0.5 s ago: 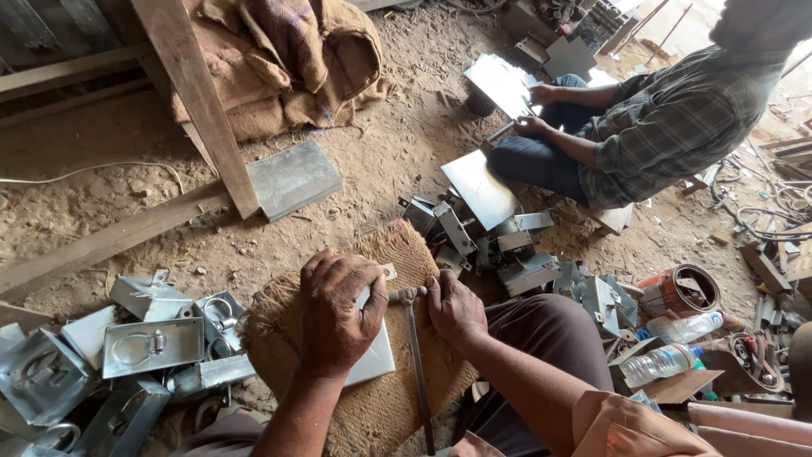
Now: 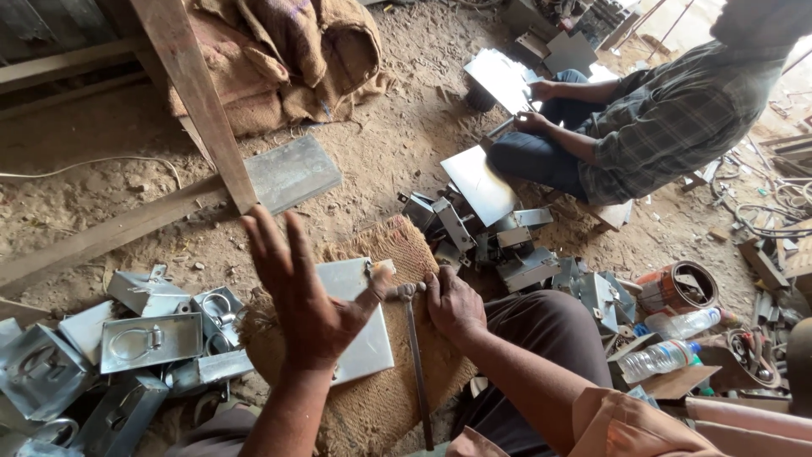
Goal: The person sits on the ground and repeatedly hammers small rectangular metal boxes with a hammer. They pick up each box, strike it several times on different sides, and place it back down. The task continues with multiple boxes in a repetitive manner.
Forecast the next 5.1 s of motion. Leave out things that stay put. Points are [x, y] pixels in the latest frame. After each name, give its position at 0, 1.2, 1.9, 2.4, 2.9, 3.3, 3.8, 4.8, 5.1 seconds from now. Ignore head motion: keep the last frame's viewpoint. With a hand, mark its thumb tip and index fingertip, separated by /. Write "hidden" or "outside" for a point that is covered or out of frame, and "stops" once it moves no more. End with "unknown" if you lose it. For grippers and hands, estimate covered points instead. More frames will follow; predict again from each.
left hand: [384, 269]/[290, 215] [414, 293]/[326, 234] [384, 271]/[378, 254] [408, 286]/[358, 230] [409, 281]/[339, 219] [409, 281]/[341, 220] [401, 272]/[388, 243] [408, 277]/[354, 227] [404, 288]/[352, 221]

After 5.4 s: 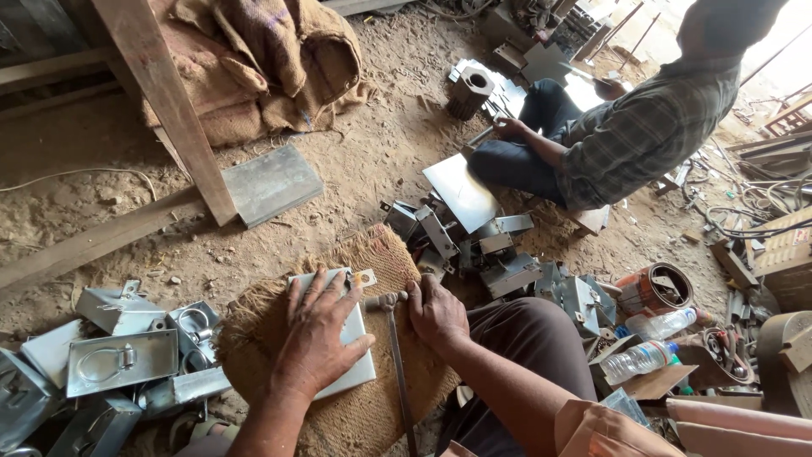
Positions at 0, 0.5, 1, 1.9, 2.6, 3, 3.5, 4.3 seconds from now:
left hand: [372, 338]/[359, 277] [366, 335]/[354, 287] [381, 311]/[364, 297] [376, 272]/[350, 229] [376, 274]/[353, 231] [347, 263]/[327, 215] [315, 262]/[274, 236] [306, 251]/[260, 216]
right hand: [411, 284]/[421, 288] [413, 282]/[422, 287] [419, 275]/[431, 275] [410, 281]/[418, 288] [411, 279]/[421, 284] [425, 282]/[432, 282] [412, 281]/[419, 283] [411, 283]/[420, 283]

